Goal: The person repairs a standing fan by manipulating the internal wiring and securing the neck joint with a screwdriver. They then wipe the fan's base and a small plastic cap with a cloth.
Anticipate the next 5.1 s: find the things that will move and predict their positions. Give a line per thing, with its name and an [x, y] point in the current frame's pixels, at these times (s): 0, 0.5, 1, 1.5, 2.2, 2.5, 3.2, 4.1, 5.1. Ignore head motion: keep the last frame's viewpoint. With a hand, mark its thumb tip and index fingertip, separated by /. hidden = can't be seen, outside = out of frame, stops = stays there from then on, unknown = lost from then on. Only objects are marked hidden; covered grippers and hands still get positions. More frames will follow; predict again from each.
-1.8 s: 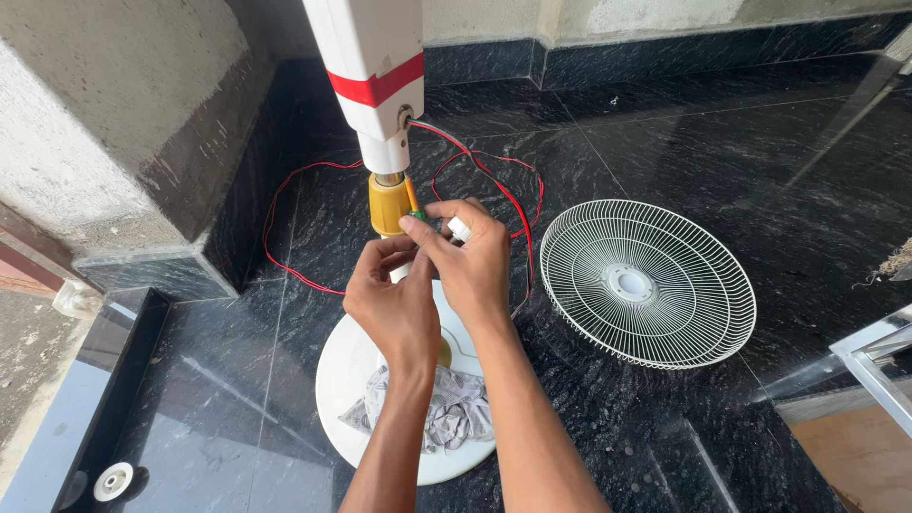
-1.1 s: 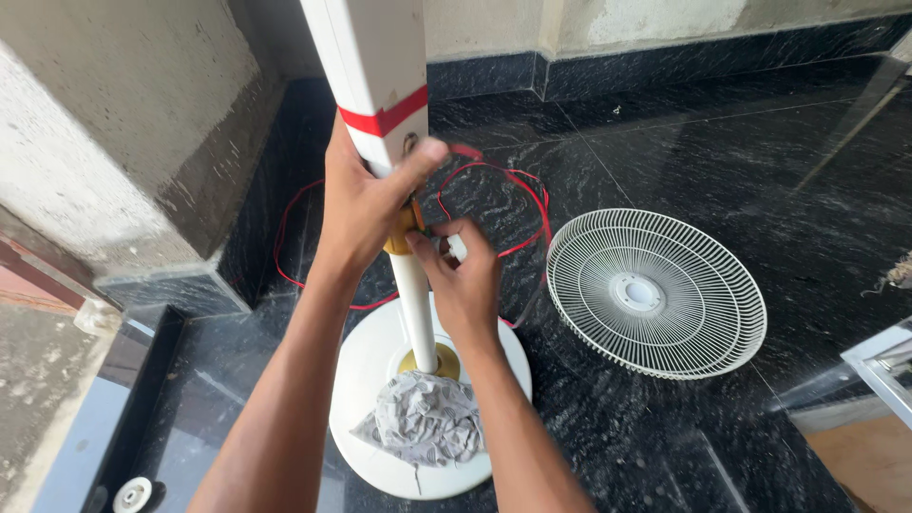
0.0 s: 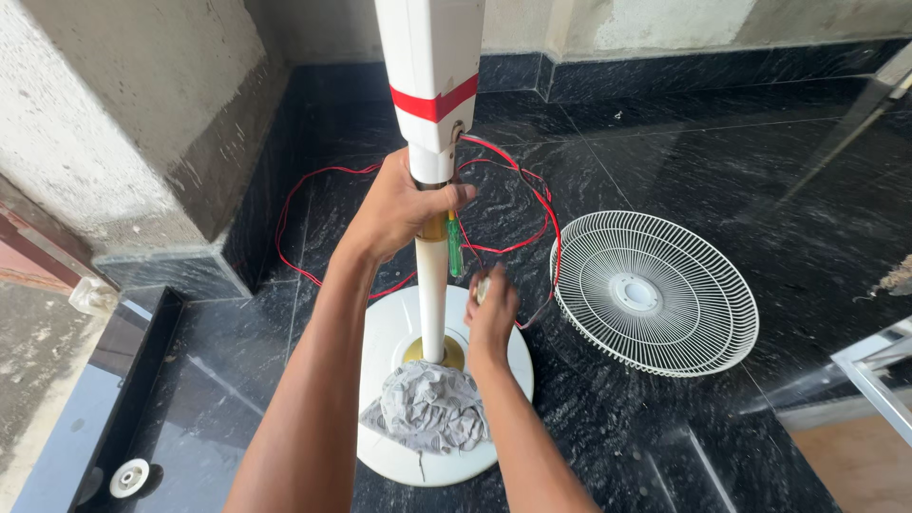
green and yellow screwdriver: [453, 242] [456, 241] [457, 243] [473, 237] [481, 234] [482, 232] [468, 242] [466, 244] [465, 259]
small white plastic cap: [482, 289] [462, 415] [466, 430] stops
white standing fan with red stripe: [433, 143] [447, 142] [465, 140] [463, 136] [444, 151] [450, 151] [438, 145] [442, 139] [434, 135]
left hand: [471, 195]/[459, 179] [473, 196]/[460, 178] [474, 201]/[472, 167] [464, 184]/[458, 150] [488, 197]/[472, 174] [504, 181]/[479, 140] [489, 91]/[451, 80] [481, 64]/[449, 72] [481, 46]/[439, 76]
right hand: [498, 270]/[477, 285] [448, 420]/[467, 406] [507, 249]/[499, 247] [456, 221]/[459, 225] [464, 226]/[475, 224] [468, 226]/[478, 224] [453, 232]/[463, 222] [447, 244]/[454, 233] [447, 242]/[457, 224]

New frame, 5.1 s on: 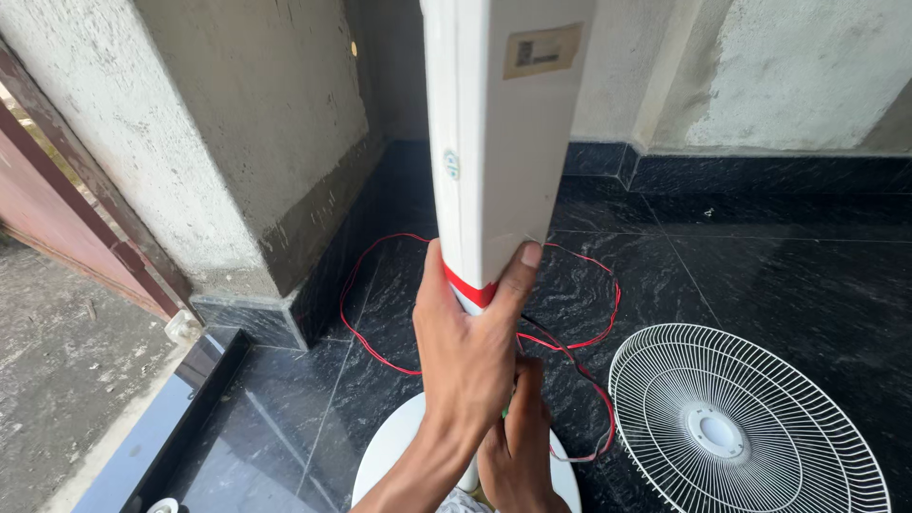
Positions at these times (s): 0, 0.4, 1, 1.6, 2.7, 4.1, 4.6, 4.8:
green and yellow screwdriver: [504, 409] [508, 382] [505, 408] [504, 389] [503, 383] [515, 375] stops
left hand: [534, 249]/[493, 250] [543, 259]/[520, 254] [537, 239]/[498, 229] [539, 241]/[510, 241] [491, 378]/[458, 363] [484, 331]/[451, 283] [491, 339]/[468, 284] [492, 340]/[469, 283]
right hand: [487, 388]/[502, 363] [491, 382]/[497, 354] [481, 387]/[501, 340] [482, 385]/[493, 342] [476, 377]/[503, 388] [505, 385]/[513, 369] [505, 381]/[515, 358] [505, 383]/[516, 360]

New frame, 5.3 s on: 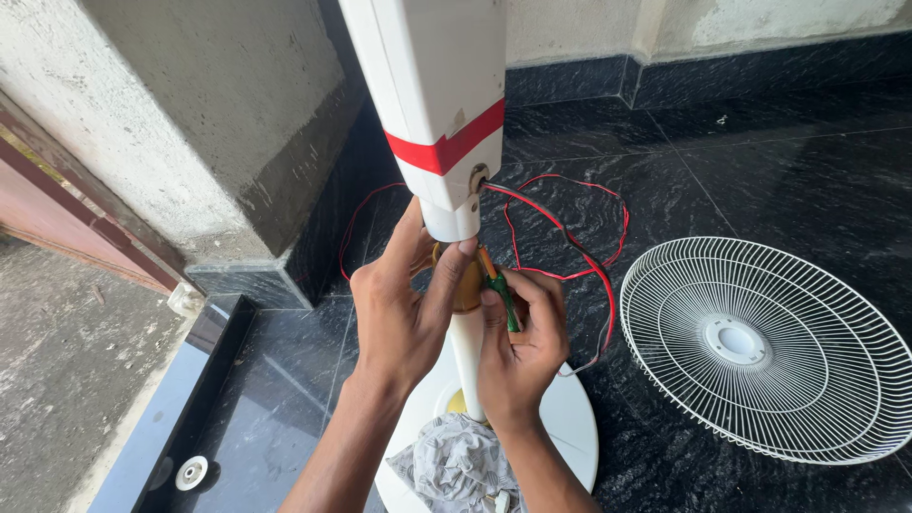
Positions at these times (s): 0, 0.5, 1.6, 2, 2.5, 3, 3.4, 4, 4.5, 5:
green and yellow screwdriver: [497, 284] [497, 278] [496, 285] [514, 290] [509, 278] [502, 272] [482, 282] [514, 314] [553, 355] [614, 451]
left hand: [468, 244]/[436, 180] [470, 245]/[440, 187] [467, 242]/[441, 185] [467, 245]/[439, 191] [467, 261]/[433, 250] [477, 307]/[467, 237] [480, 306]/[472, 238] [463, 305]/[472, 231] [472, 308]/[487, 232] [464, 308]/[500, 240]
right hand: [488, 293]/[496, 273] [479, 289]/[487, 269] [482, 298]/[489, 269] [486, 296]/[495, 262] [479, 295]/[491, 265] [504, 312]/[494, 301] [508, 313]/[496, 264] [515, 346]/[522, 315] [567, 365]/[540, 335] [667, 439]/[651, 414]

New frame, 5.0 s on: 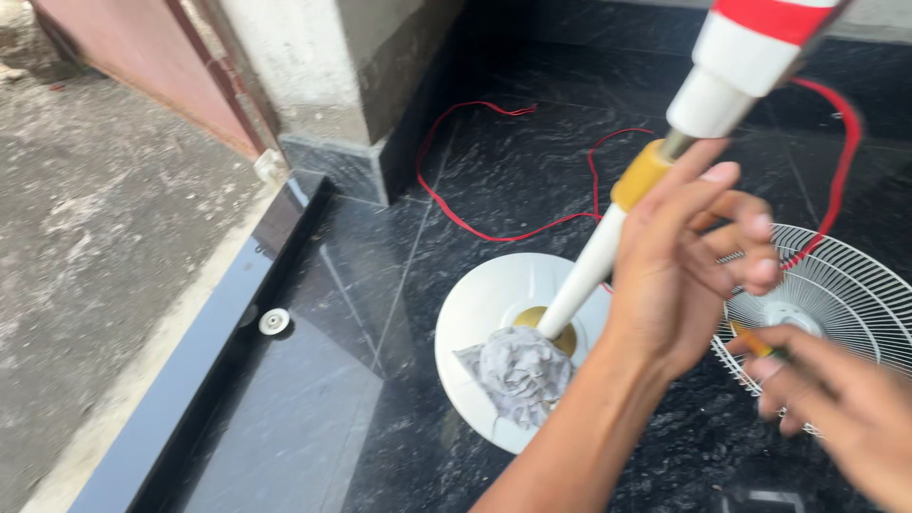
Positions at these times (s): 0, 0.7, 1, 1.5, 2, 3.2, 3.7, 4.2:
green and yellow screwdriver: [767, 352] [581, 408] [520, 426] [434, 452] [436, 456] [436, 456] [436, 456] hidden
left hand: [720, 183]/[730, 137] [727, 197]/[711, 137] [756, 188]/[705, 139] [763, 197]/[723, 148] [709, 211]/[694, 166] [621, 234]/[630, 222] [395, 400]/[396, 392] [687, 183]/[617, 72]
right hand: [759, 371]/[739, 351] [673, 382]/[680, 376] [534, 422]/[535, 409] [494, 398]/[495, 381] [699, 260]/[678, 240] [642, 251]/[661, 212] [640, 201]/[686, 141] outside

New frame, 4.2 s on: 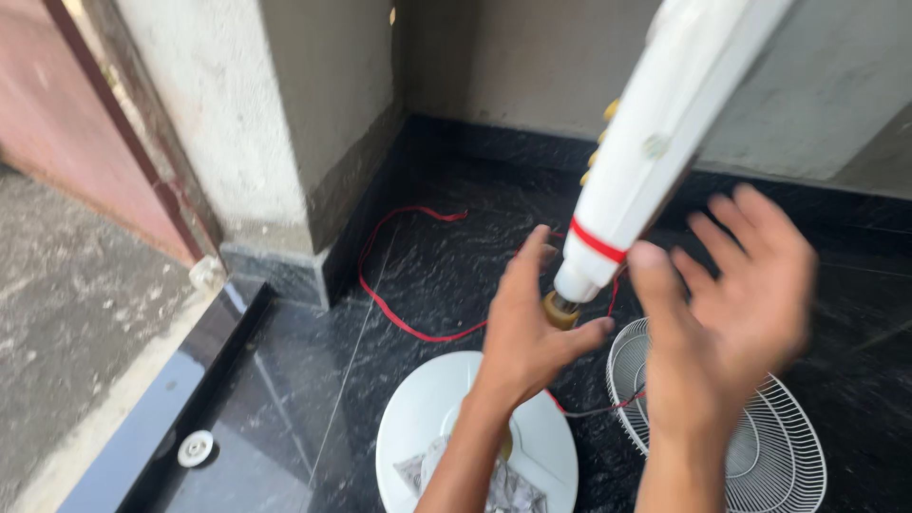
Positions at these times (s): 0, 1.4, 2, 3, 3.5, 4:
white standing fan with red stripe: [587, 262] [625, 253] [618, 244] [626, 231] stops
left hand: [598, 327]/[541, 240] [614, 280]/[593, 262] [617, 276]/[594, 251] [582, 287]/[556, 252] [481, 329]/[509, 278] [435, 345]/[459, 290]
right hand: [645, 254]/[753, 206] [674, 98]/[743, 49] [669, 75]/[757, 16] [744, 338]/[711, 313] outside/[387, 491] outside

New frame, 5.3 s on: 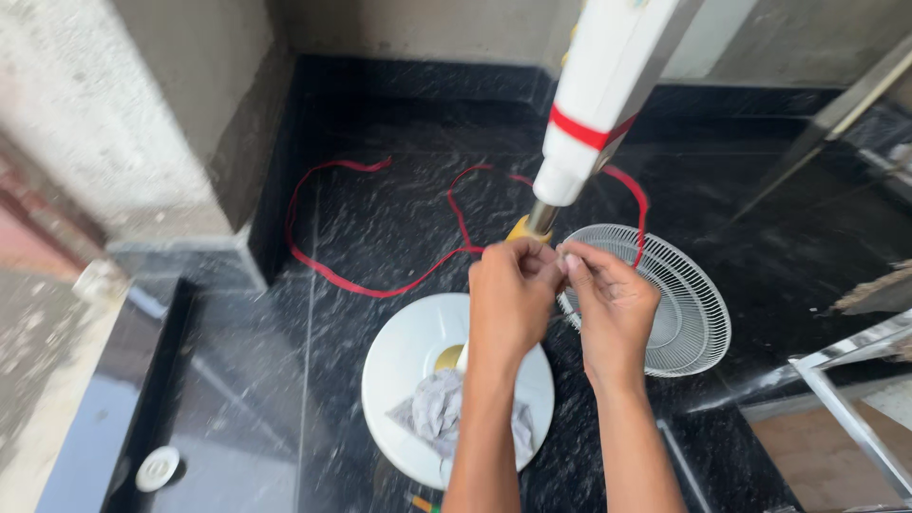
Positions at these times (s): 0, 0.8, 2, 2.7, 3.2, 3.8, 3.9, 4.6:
green and yellow screwdriver: [426, 504] hidden [699, 230] [690, 237] [697, 254] [671, 262] [673, 263] [687, 258]
small metal screw: [560, 252] [582, 232] hidden hidden hidden hidden hidden hidden
left hand: [563, 256]/[556, 262] [583, 248]/[574, 216] [617, 198]/[595, 133] [620, 195]/[592, 144] [628, 202]/[598, 153] [626, 206]/[594, 159] [625, 207]/[593, 160] [612, 211]/[612, 156]
right hand: [570, 257]/[569, 238] [471, 408]/[466, 399] [605, 201]/[585, 195] [601, 214]/[583, 199] [604, 218]/[593, 204] [592, 224]/[588, 211] [595, 223]/[591, 210] [597, 212]/[594, 203]

